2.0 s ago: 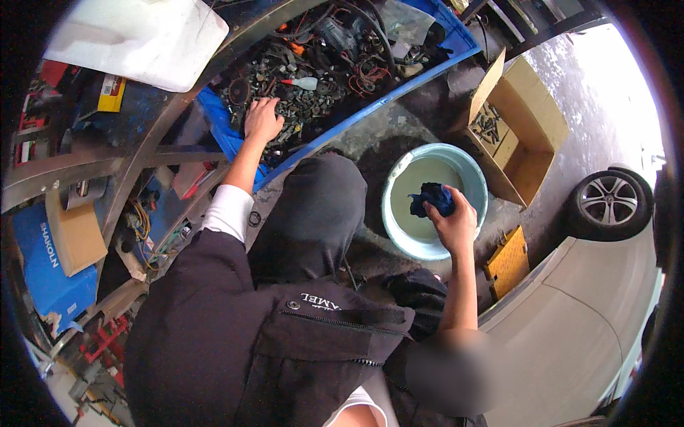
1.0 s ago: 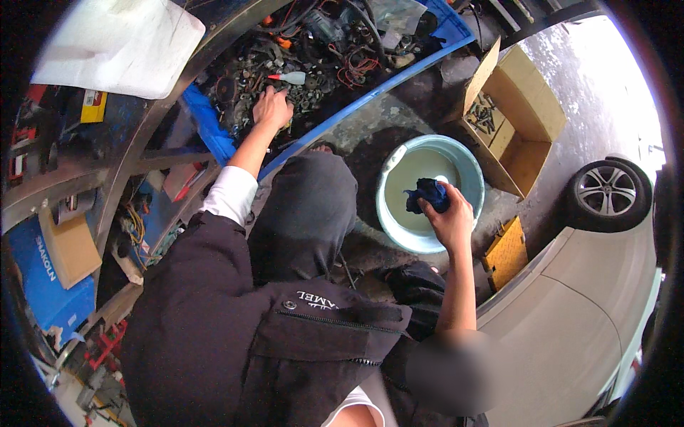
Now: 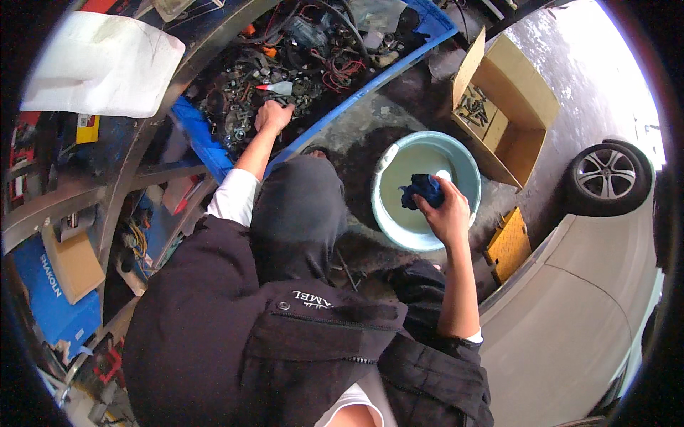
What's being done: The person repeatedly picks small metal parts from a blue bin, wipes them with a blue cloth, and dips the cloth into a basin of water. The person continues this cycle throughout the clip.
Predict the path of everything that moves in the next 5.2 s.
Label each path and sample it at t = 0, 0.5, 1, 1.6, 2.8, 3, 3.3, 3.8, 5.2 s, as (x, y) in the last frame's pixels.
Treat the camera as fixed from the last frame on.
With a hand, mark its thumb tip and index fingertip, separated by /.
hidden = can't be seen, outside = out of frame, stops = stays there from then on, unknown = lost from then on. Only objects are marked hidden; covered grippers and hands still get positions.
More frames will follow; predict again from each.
dark blue cloth: (422, 191) (430, 190) (436, 193) (442, 191) (506, 222) (502, 219) (496, 218) (516, 232) (519, 225)
metal bolt: hidden hidden hidden (274, 90) (501, 206) (502, 208) (496, 207) hidden (508, 203)
left hand: (293, 105)/(279, 109) (292, 107)/(277, 106) (291, 109)/(274, 106) (280, 96)/(274, 93) (500, 205)/(502, 199) (498, 211)/(506, 202) (487, 206)/(504, 201) (516, 222)/(505, 209) (502, 209)/(506, 198)
right hand: (417, 197)/(433, 177) (424, 196)/(440, 176) (429, 199)/(446, 180) (436, 198)/(453, 179) (490, 229)/(518, 207) (492, 218)/(513, 205) (488, 217)/(505, 207) (513, 233)/(532, 226) (510, 219)/(530, 219)

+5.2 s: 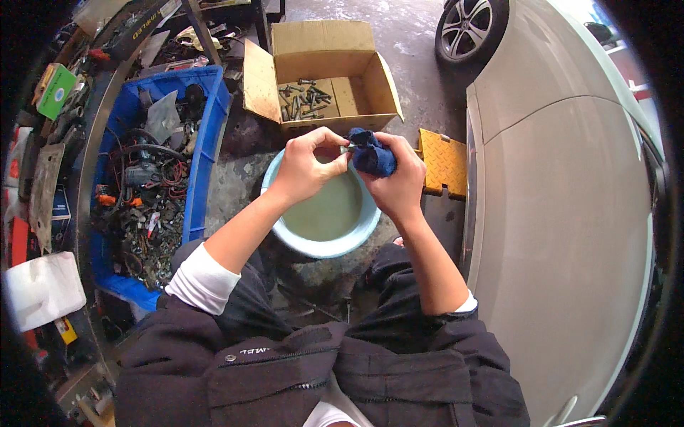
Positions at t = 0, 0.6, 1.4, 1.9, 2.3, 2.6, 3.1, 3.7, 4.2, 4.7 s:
dark blue cloth: (372, 154) (375, 155) (378, 160) (375, 169) (377, 165) (367, 164) (364, 166) (366, 162) (359, 167) (360, 177)
left hand: (347, 158)/(344, 147) (341, 162)/(335, 151) (339, 162)/(336, 158) (340, 168)/(345, 154) (342, 161)/(346, 146) (337, 158)/(340, 143) (331, 164)/(347, 150) (330, 157)/(343, 145) (325, 157)/(339, 144) (317, 157)/(335, 144)
right hand: (358, 158)/(375, 138) (356, 159)/(369, 136) (357, 162)/(375, 149) (349, 176)/(361, 159) (356, 169)/(367, 151) (351, 169)/(362, 137) (354, 173)/(358, 151) (354, 169)/(359, 147) (353, 177)/(355, 152) (349, 188)/(346, 159)

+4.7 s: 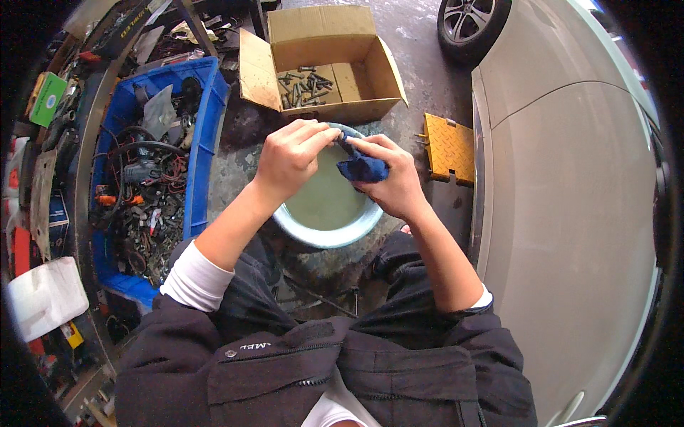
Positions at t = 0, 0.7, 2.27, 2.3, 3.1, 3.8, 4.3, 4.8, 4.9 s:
dark blue cloth: (362, 163) (370, 167) (381, 148) (375, 149) (365, 162) (355, 159) (358, 178) (353, 159) (354, 153)
metal bolt: (340, 136) (338, 141) (336, 145) (336, 147) (337, 140) (339, 157) (340, 169) (337, 148) (337, 143)
left hand: (316, 143)/(335, 129) (321, 144)/(334, 133) (338, 153)/(333, 138) (337, 153)/(334, 140) (334, 142)/(339, 127) (337, 159)/(346, 143) (332, 173)/(346, 155) (336, 158)/(338, 140) (336, 152)/(335, 138)
right hand: (351, 175)/(347, 145) (352, 170)/(350, 149) (360, 150)/(369, 127) (356, 152)/(363, 128) (353, 160)/(353, 142) (352, 172)/(352, 140) (347, 186)/(348, 163) (354, 163)/(353, 139) (355, 156)/(355, 135)

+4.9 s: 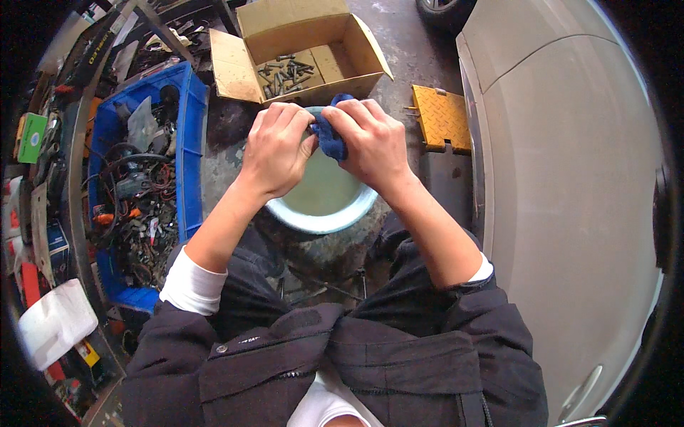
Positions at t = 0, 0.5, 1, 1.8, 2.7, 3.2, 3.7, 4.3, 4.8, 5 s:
dark blue cloth: (331, 133) (337, 142) (338, 136) (341, 131) (345, 129) (345, 131) (348, 135) (344, 141) stops
left hand: (313, 134)/(310, 120) (312, 134)/(311, 117) (315, 128)/(298, 131) (313, 142)/(314, 125) (317, 141)/(312, 127) (313, 136)/(314, 119) (310, 138)/(311, 118) (307, 137)/(313, 121) stops
right hand: (334, 136)/(329, 115) (325, 149)/(325, 110) (339, 142)/(337, 119) (328, 136)/(337, 110) (342, 131)/(346, 116) (329, 141)/(333, 112) (330, 141)/(333, 112) (330, 147)/(332, 126) (334, 149)/(330, 120) (331, 138)/(332, 114)

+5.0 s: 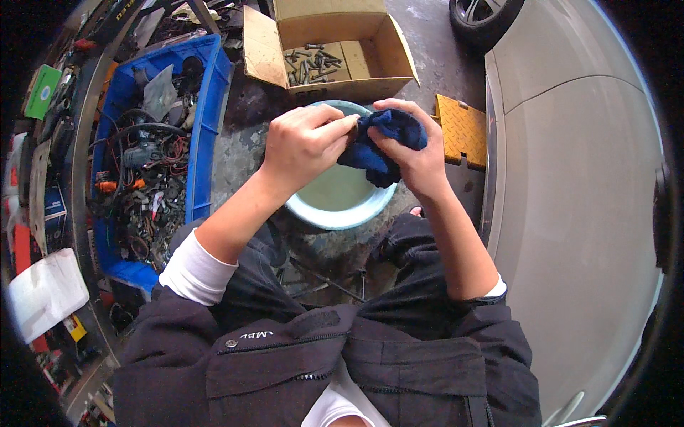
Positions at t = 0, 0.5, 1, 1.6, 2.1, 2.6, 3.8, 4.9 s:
dark blue cloth: (382, 142) (376, 148) (377, 157) (378, 154) (382, 159) (393, 137) (404, 126) (367, 138)
metal bolt: (354, 127) (354, 125) (359, 131) (356, 135) (361, 143) (342, 137) (355, 117) (346, 132)
left hand: (341, 133)/(353, 119) (340, 131)/(352, 118) (345, 136)/(356, 126) (343, 143)/(354, 131) (348, 154)/(356, 144) (339, 145)/(352, 127) (351, 131)/(352, 113) (343, 142)/(345, 122)
right hand: (369, 137)/(373, 112) (365, 152)/(366, 125) (365, 142)/(371, 130) (371, 162)/(366, 140) (378, 166)/(373, 143) (379, 141)/(388, 113) (438, 95)/(415, 94) (362, 151)/(364, 115)

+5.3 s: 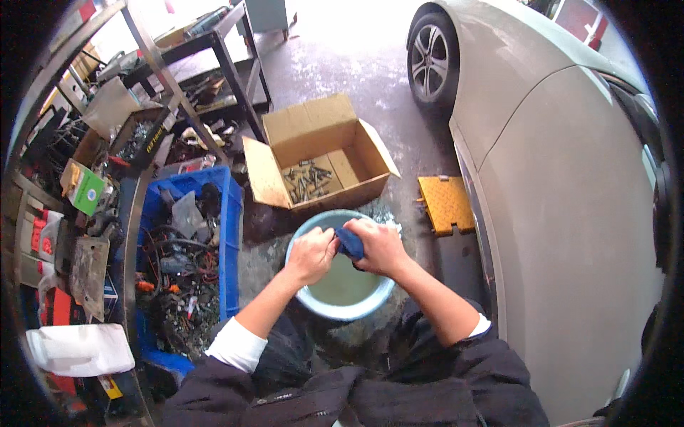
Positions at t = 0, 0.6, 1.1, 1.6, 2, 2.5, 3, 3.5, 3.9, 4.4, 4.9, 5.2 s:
dark blue cloth: (349, 244) (350, 239) (358, 222) (351, 229) (355, 228) (361, 234) (363, 237) (354, 232) (362, 232) (352, 244) (344, 256) (341, 251)
metal bolt: (335, 236) (336, 230) (337, 225) (331, 230) (334, 223) (332, 224) (332, 225) (332, 228) (323, 223) (321, 240) (324, 236) (319, 233)
left hand: (339, 242)/(333, 243) (334, 231)/(331, 229) (339, 227)/(335, 225) (336, 233)/(332, 231) (335, 227)/(333, 222) (327, 226)/(330, 220) (332, 226)/(339, 219) (338, 231)/(338, 218) (330, 231)/(329, 221) (328, 243)/(325, 234) (330, 237)/(321, 234) (324, 235)/(318, 230)
right hand: (351, 250)/(349, 229) (349, 248)/(346, 226) (343, 228)/(356, 209) (341, 237)/(347, 212) (344, 233)/(360, 224) (351, 232)/(355, 223) (351, 235)/(350, 222) (344, 245)/(351, 223) (346, 246)/(352, 224) (351, 252)/(340, 231) (348, 260)/(336, 241) (343, 255)/(333, 237)

